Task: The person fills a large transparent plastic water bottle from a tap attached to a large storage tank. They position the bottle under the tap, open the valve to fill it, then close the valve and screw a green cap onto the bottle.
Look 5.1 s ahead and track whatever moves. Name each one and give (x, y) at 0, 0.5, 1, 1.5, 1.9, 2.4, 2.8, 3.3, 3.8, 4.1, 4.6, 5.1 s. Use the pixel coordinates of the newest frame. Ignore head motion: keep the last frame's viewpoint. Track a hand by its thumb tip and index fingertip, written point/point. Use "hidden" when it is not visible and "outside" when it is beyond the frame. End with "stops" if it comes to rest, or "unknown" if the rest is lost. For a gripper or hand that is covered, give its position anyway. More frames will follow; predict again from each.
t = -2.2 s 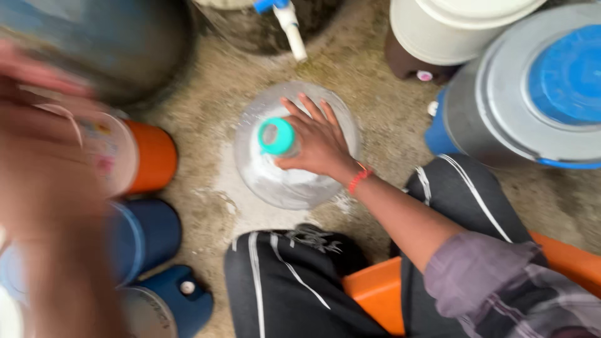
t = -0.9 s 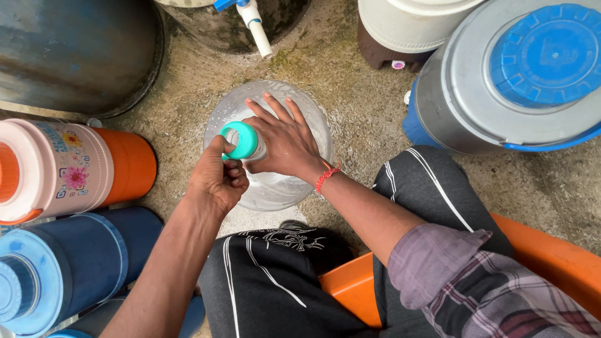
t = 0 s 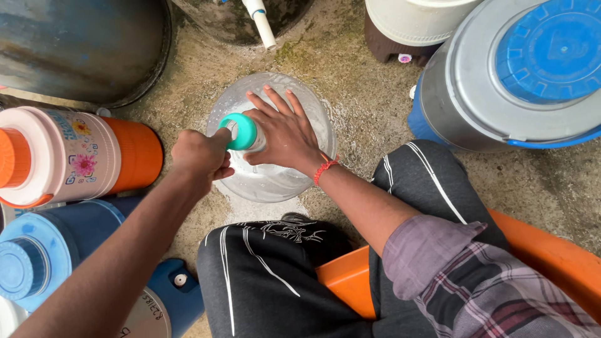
left hand: (226, 133)/(225, 150) (229, 133)/(227, 149) (236, 131)/(233, 148) (82, 87)/(69, 100) (121, 84)/(116, 91) (248, 139)/(218, 123) (294, 129)/(245, 109) (291, 127)/(257, 106) (289, 130)/(248, 108) (288, 134)/(251, 109) (289, 134)/(236, 112) (295, 128)/(258, 108)
right hand: (250, 161)/(244, 117) (250, 163)/(246, 115) (255, 162)/(251, 116) (254, 154)/(255, 112) (261, 155)/(259, 100) (245, 149)/(226, 129) (235, 136)/(243, 127) (237, 127)/(246, 115) (234, 141)/(237, 129) (232, 145)/(229, 136) (233, 141)/(214, 138) (226, 127)/(244, 119)

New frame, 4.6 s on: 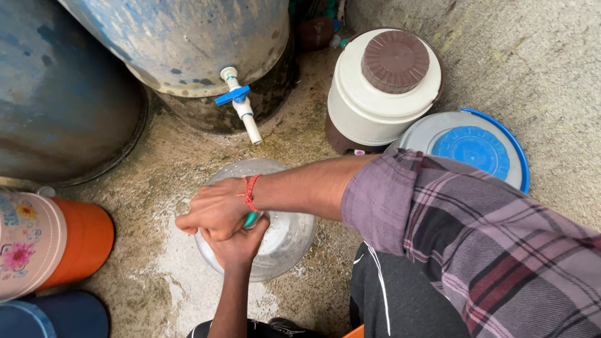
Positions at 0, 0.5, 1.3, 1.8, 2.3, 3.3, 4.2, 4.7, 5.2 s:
green bottle cap: (248, 217) (248, 217) (248, 217) (248, 217) (248, 217) (248, 217) (238, 213) (238, 211) (231, 212)
left hand: (267, 220)/(217, 200) (273, 214)/(237, 196) (275, 213)/(237, 192) (276, 212)/(236, 190) (275, 212)/(238, 188) (271, 213)/(241, 187) (231, 216)/(232, 208) (222, 222)/(219, 220) (233, 223)/(231, 197)
right hand: (215, 229)/(196, 226) (213, 216)/(230, 208) (220, 209)/(237, 201) (221, 210)/(237, 201) (221, 210)/(239, 199) (266, 126)/(256, 132) (237, 231)/(239, 191) (236, 231)/(239, 190) (233, 222)/(233, 193)

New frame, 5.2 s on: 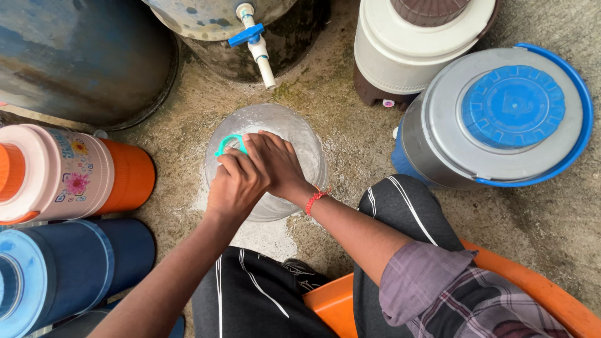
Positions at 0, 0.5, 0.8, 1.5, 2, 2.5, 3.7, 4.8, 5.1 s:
large transparent plastic water bottle: (266, 163) (265, 164) (264, 163) (267, 164) (267, 164) (270, 165) (274, 161) (280, 169) (289, 183)
green bottle cap: (232, 148) (230, 148) (230, 148) (249, 147) (242, 154) (243, 153) (249, 148) (335, 77) (289, 73)
left hand: (244, 164)/(241, 138) (245, 163)/(240, 136) (243, 159)/(244, 132) (262, 156)/(250, 146) (258, 148)/(246, 142) (242, 137)/(238, 151) (238, 125)/(235, 142) (202, 166)/(189, 177) (213, 116)/(213, 122)
right hand: (248, 165)/(248, 136) (240, 172)/(241, 139) (242, 172)/(243, 138) (243, 178)/(253, 137) (245, 179)/(252, 140) (244, 177)/(257, 142) (246, 169)/(260, 132) (307, 88)/(324, 105) (278, 101)/(304, 108)

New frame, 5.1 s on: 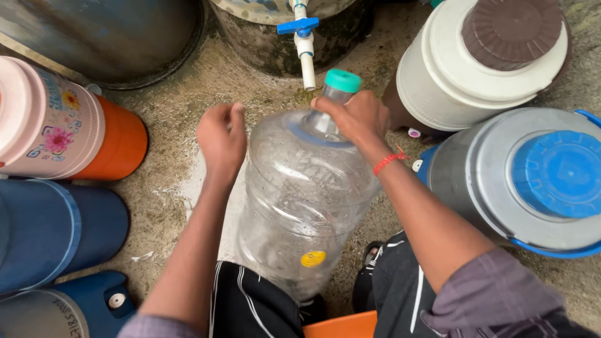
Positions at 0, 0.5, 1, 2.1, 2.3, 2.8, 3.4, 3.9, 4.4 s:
large transparent plastic water bottle: (302, 195) (318, 208) (317, 204) (316, 198) (314, 197) (318, 198) stops
green bottle cap: (343, 81) (306, 104) (312, 103) (305, 95) stops
left hand: (240, 105)/(237, 111) (310, 44)/(286, 23) (321, 35)/(289, 35) (298, 55)/(295, 38) (296, 54)/(292, 43) (301, 52)/(293, 47) (293, 65)/(292, 58) (294, 62)/(292, 58) (302, 28)/(294, 42)
right hand: (316, 107)/(340, 121) (296, 129)/(316, 125) (300, 126)/(319, 128) (282, 116)/(311, 117) (281, 117)/(310, 117) (284, 114)/(310, 115) (295, 112)/(313, 115) (290, 111)/(312, 115) (291, 116)/(309, 118)

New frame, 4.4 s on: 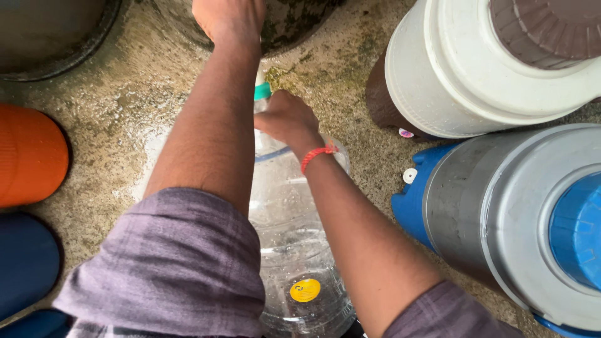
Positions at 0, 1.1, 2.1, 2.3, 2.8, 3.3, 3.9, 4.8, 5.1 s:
large transparent plastic water bottle: (289, 225) (274, 220) (273, 220) (271, 213) (274, 223) (278, 238) (269, 237) (242, 206) (289, 220)
green bottle cap: (262, 91) (253, 99) (254, 98) (249, 101) (256, 95) (255, 122) (251, 208) (196, 160) (300, 174)
left hand: outside/(240, 9) (264, 4)/(218, 9) outside outside (235, 108)/(217, 91) (206, 202)/(198, 195) (195, 189)/(221, 157) (173, 182)/(180, 147) (259, 205)/(233, 168)
right hand: (242, 120)/(269, 118) (242, 132)/(258, 127) (243, 130)/(260, 124) (241, 135)/(258, 124) (242, 125)/(261, 119) (244, 154)/(263, 146) (230, 251)/(253, 189) (218, 222)/(242, 150) (294, 215)/(323, 121)

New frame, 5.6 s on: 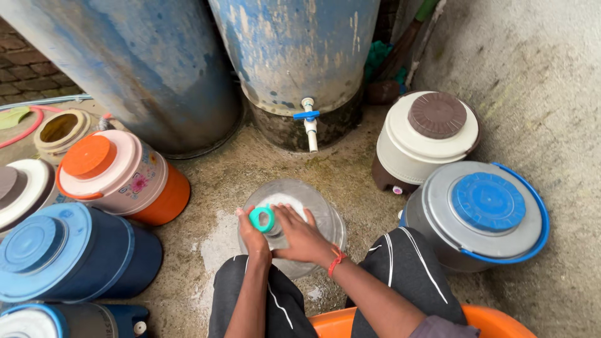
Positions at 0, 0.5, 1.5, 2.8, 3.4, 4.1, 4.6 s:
large transparent plastic water bottle: (289, 228) (305, 211) (320, 217) (302, 208) (292, 214) (290, 211) (310, 195)
green bottle cap: (262, 219) (295, 160) (319, 192) (270, 190) (249, 203) (259, 203) (311, 168)
left hand: (241, 202)/(259, 196) (253, 194)/(262, 185) (269, 198)/(297, 196) (256, 198)/(270, 194) (235, 201)/(250, 193) (242, 202)/(248, 207) (248, 203)/(249, 208)
right hand: (275, 253)/(278, 205) (307, 224)/(309, 192) (312, 210)/(323, 194) (298, 194)/(296, 190) (286, 204)/(286, 201) (309, 179)/(303, 186) (340, 166)/(324, 183)

